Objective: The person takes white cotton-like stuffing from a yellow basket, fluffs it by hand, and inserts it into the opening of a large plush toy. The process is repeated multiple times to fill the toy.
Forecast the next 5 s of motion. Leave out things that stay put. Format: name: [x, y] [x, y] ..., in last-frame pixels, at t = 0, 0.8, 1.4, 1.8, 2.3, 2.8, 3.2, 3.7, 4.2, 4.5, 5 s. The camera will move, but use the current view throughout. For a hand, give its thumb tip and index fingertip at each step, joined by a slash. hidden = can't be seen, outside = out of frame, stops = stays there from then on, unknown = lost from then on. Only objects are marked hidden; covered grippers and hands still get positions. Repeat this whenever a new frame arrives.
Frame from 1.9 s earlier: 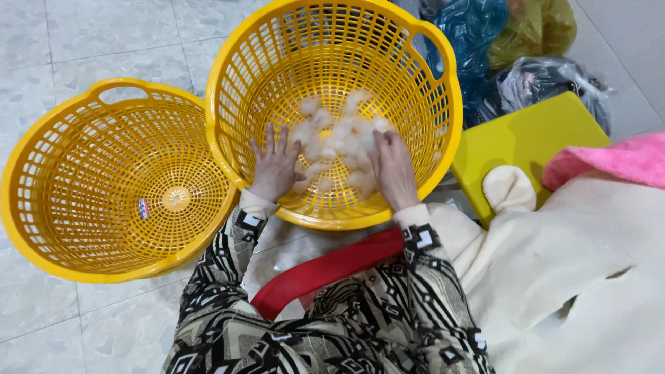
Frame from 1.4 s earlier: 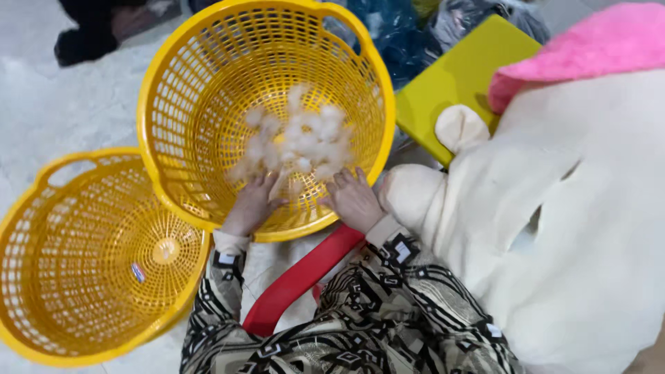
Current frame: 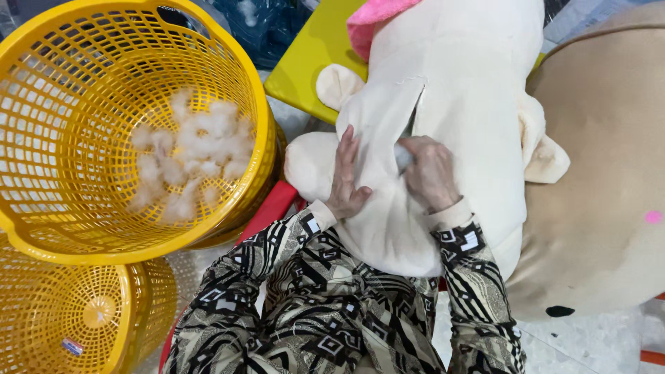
large cream plush toy with pink hat: [442, 119] [449, 101] stops
clump of white stuffing: [403, 156] [364, 147] [201, 141] [246, 133] [240, 144] [199, 176] [189, 204] [192, 209] [183, 201] [186, 197] [198, 211]
left hand: [371, 186]/[354, 136] [333, 164]/[317, 98] [188, 145]/[168, 125] [20, 189]/outside [184, 187]/[127, 152] [197, 188]/[197, 176] [185, 207]/[184, 200] [185, 213]/[176, 205] [177, 210]/[157, 191] [188, 210]/[191, 206] [195, 216]/[195, 211]
right hand: [411, 156]/[399, 139] [381, 161]/[368, 142] [210, 145]/[196, 124] [246, 134]/[238, 128] [247, 148]/[240, 138] [206, 169]/[199, 153] [199, 129]/[195, 125] [241, 180]/[222, 148] [202, 186]/[186, 176] [174, 178]/[174, 177] [247, 167]/[223, 142]

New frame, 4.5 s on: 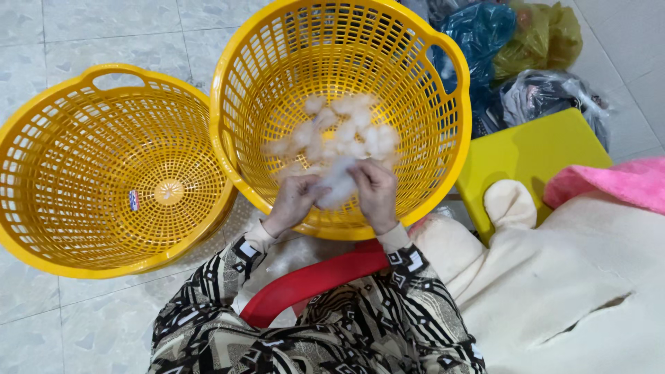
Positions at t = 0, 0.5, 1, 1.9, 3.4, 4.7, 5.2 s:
clump of white stuffing: [338, 182] [333, 198] [293, 141] hidden hidden hidden hidden
clump of white stuffing: hidden hidden hidden hidden hidden [612, 302] outside
left hand: [326, 189]/[328, 186] [329, 200]/[330, 194] [297, 159]/[294, 153] [355, 186]/[371, 153] [507, 257]/[509, 258] [497, 362]/[562, 312] [468, 356]/[522, 293]
right hand: [350, 165]/[351, 164] [393, 194]/[391, 160] [383, 182]/[394, 179] [536, 249]/[560, 212] [537, 325]/[604, 305] [626, 306]/[624, 289] outside

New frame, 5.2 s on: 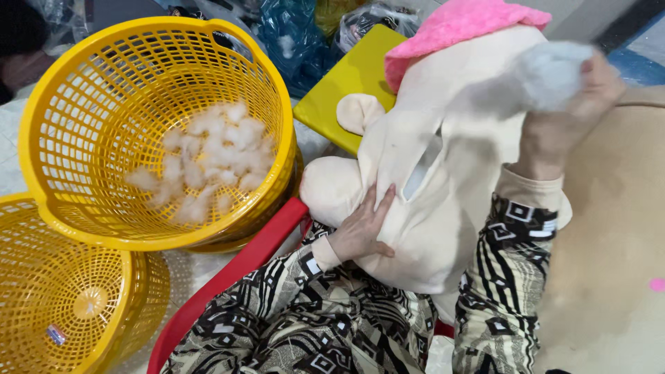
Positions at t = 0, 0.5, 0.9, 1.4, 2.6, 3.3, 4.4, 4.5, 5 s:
clump of white stuffing: [549, 75] [293, 131] [257, 149] [242, 187] [245, 201] [263, 193] [201, 188] [200, 194] [170, 196]
left hand: [389, 258]/[390, 184] [261, 151]/[255, 118] [232, 166]/[236, 159] [227, 173]/[227, 165] [230, 177]/[223, 168] [145, 159]/[124, 158] [201, 191]/[200, 186] [199, 199]/[200, 188] [181, 193]/[174, 186]
right hand: [570, 56]/[566, 48] [315, 111]/[321, 94] [261, 150]/[255, 99] [242, 187]/[233, 144] [238, 193]/[241, 190] [258, 178]/[261, 179] [204, 176]/[206, 149] [201, 174]/[199, 165] [218, 103]/[208, 97]

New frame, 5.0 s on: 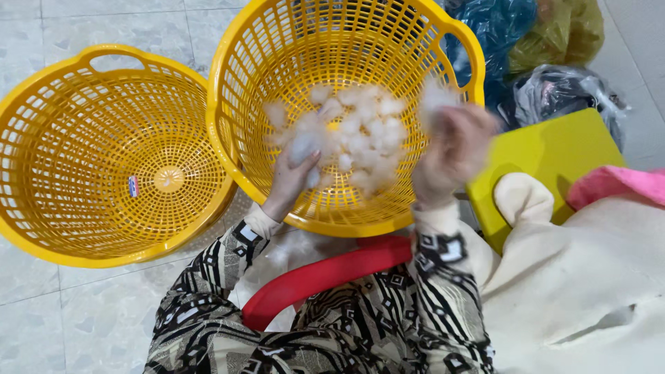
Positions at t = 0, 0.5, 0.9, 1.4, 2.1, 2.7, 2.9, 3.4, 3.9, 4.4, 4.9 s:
clump of white stuffing: [306, 148] [332, 172] [338, 194] [328, 173] [346, 188] [351, 188] [350, 200] [356, 190] [362, 185] [344, 198] [350, 187]
left hand: [317, 153]/[313, 140] [338, 177]/[338, 167] [343, 191]/[338, 190] [323, 164]/[330, 170] [287, 143]/[317, 137] [337, 163]/[339, 135] [358, 183]/[355, 173] [354, 164]/[353, 148] [359, 195]/[359, 195] [351, 202]/[351, 196] [348, 201]/[349, 196]
right hand: [445, 121]/[448, 114] [360, 169]/[360, 145] [347, 174]/[345, 169] [383, 172]/[388, 132] [346, 188]/[344, 181] [348, 187]/[346, 186] [344, 193]/[341, 189] [357, 185]/[350, 182] [367, 187]/[369, 168] [548, 178]/[566, 172] [365, 192]/[364, 170]

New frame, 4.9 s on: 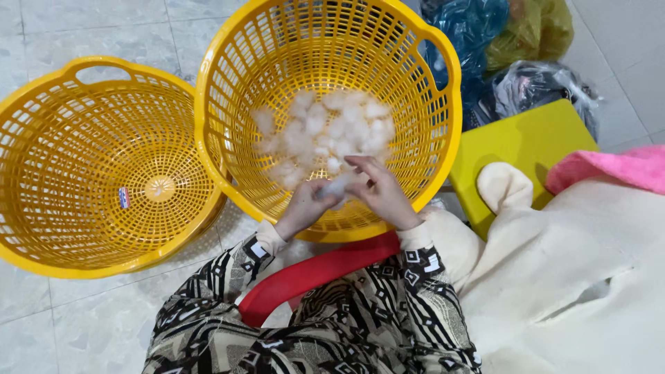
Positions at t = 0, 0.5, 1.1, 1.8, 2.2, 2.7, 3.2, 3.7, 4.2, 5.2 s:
large cream plush toy with pink hat: [597, 265] [597, 265] [597, 265] [597, 265] [597, 265] [597, 265] [597, 265] [598, 302] [613, 302] [605, 302]
yellow plastic basket: [327, 116] [327, 116] [327, 116] [327, 116] [327, 116] [331, 118] [339, 130] [353, 113] stops
clump of white stuffing: [338, 186] [352, 211] [337, 184] [351, 175] hidden hidden hidden hidden hidden hidden
left hand: [337, 200]/[338, 196] [344, 212]/[343, 213] [327, 186]/[331, 179] [296, 156]/[301, 151] [299, 162]/[300, 138] [336, 261]/[347, 225] [388, 239]/[382, 237] [499, 269]/[514, 224] [530, 267]/[541, 253] [490, 289]/[505, 241]
right hand: [353, 189]/[350, 168] [441, 144]/[444, 137] [337, 196]/[338, 185] [352, 188]/[351, 186] [371, 174]/[370, 179] [518, 177]/[566, 165] [384, 218]/[394, 193] [535, 318]/[611, 324] [551, 337]/[580, 340] [588, 334]/[609, 317]

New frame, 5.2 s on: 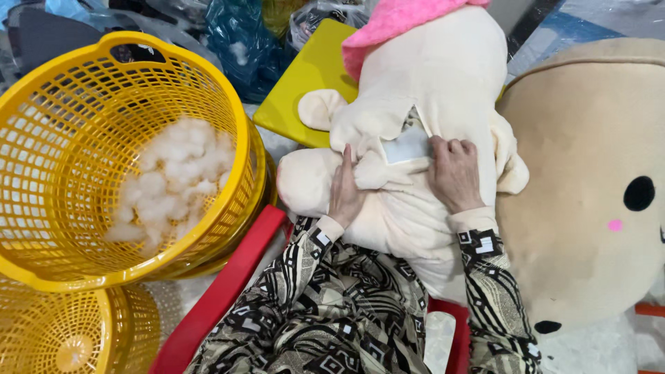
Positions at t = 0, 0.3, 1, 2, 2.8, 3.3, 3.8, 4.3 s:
large cream plush toy with pink hat: [426, 135] [428, 137] [418, 131] [417, 140] [417, 120] stops
clump of white stuffing: hidden hidden hidden [369, 211] [415, 106] [204, 126] [183, 168] [109, 187]
left hand: [371, 189]/[347, 150] [372, 210]/[354, 176] [382, 228]/[357, 197] [375, 220]/[351, 182] [339, 149]/[307, 78] [223, 153]/[189, 108] [196, 182]/[195, 170] [127, 187]/[118, 178]
right hand: [430, 163]/[426, 142] [416, 180]/[414, 138] [387, 205]/[383, 172] [358, 240]/[365, 242] [432, 81]/[420, 62] [246, 129]/[222, 130] [195, 152]/[192, 152] [197, 157]/[184, 132]

